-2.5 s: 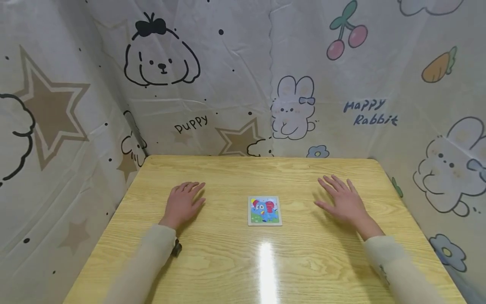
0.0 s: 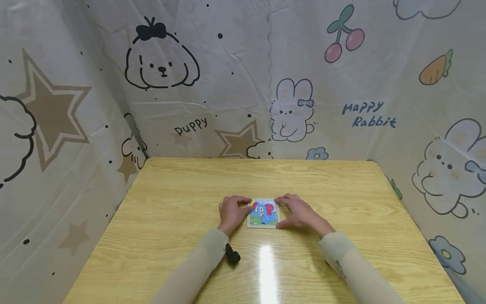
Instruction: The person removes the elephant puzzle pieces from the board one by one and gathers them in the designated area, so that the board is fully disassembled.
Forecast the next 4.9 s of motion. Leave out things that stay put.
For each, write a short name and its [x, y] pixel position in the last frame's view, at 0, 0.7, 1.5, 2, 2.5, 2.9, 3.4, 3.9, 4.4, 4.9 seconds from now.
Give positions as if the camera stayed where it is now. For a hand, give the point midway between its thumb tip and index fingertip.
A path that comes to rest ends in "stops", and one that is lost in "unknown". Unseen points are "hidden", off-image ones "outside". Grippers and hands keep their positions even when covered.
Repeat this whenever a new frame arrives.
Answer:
yellow and red corner puzzle piece: [254, 204] [254, 204] [254, 204] [254, 204] [255, 204] [256, 204] [255, 203] [255, 202] [252, 199] [240, 191]
left hand: [252, 203] [252, 202] [252, 201] [253, 201] [253, 201] [253, 201] [253, 200] [252, 200] [249, 196] [237, 189]

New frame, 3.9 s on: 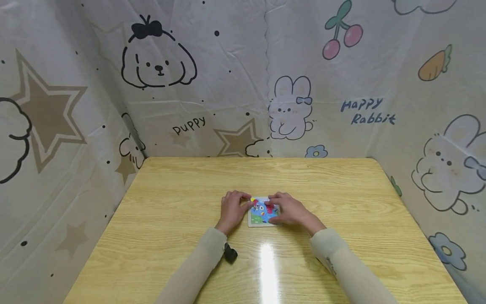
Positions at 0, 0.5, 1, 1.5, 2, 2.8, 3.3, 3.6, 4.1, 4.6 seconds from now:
yellow and red corner puzzle piece: [254, 201] [251, 197] [239, 190] [223, 185] [218, 188] [220, 191] stops
left hand: [252, 199] [249, 195] [236, 188] [221, 184] [216, 185] [218, 188] [218, 188] [222, 186] [250, 204] [253, 205]

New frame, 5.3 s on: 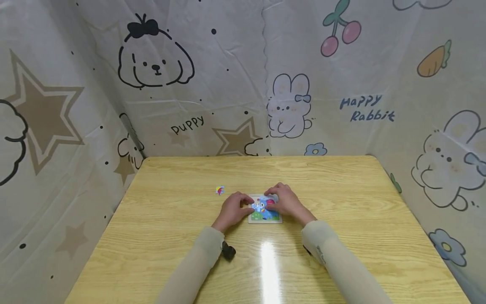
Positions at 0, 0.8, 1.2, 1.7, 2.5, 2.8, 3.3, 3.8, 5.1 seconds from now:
blue elephant trunk puzzle piece: [256, 207] [256, 208] [256, 207] [256, 207] [256, 206] [255, 205] [250, 200] [237, 194] [205, 187]
left hand: [253, 205] [254, 204] [253, 205] [254, 205] [254, 204] [253, 203] [247, 198] [234, 191] [202, 185]

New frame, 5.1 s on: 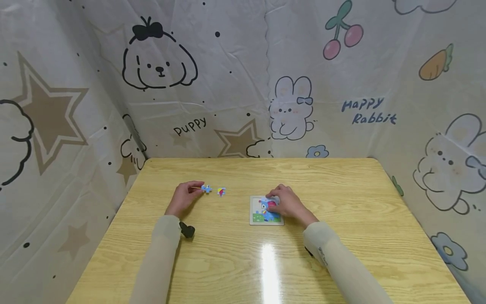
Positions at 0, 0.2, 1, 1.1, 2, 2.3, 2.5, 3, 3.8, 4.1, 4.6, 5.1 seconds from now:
left hand: [204, 186] [204, 187] [204, 189] [203, 189] [227, 193] [247, 207] [253, 212] [256, 214] [255, 215] [255, 215] [256, 214] [255, 211]

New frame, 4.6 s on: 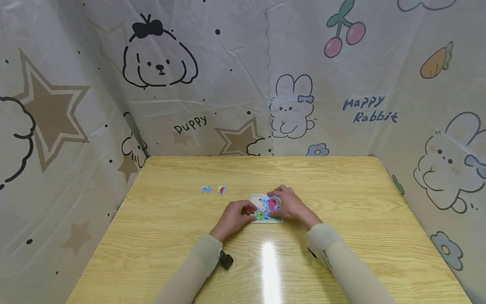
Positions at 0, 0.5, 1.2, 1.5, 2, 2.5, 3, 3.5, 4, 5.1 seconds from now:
green corner puzzle piece: [258, 215] [257, 212] [251, 209] [237, 200] [206, 187] [191, 186] stops
left hand: [256, 212] [255, 209] [248, 207] [234, 198] [204, 186] [189, 183] [189, 184] [190, 185] [190, 186] [243, 192]

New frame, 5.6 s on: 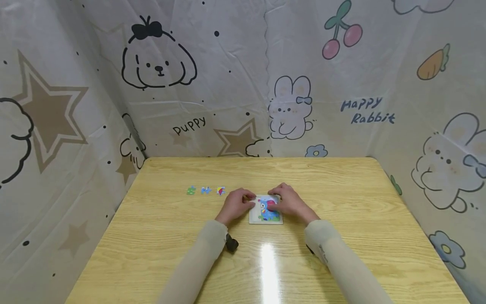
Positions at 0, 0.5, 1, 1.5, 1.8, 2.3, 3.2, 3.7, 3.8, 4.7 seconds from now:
blue and pink elephant head puzzle piece: [264, 200] [264, 200] [264, 200] [264, 199] [265, 199] [264, 200] [262, 199] [246, 198] [243, 199] [220, 199]
left hand: [255, 199] [259, 200] [259, 199] [259, 199] [260, 198] [262, 199] [259, 196] [244, 196] [240, 197] [218, 198]

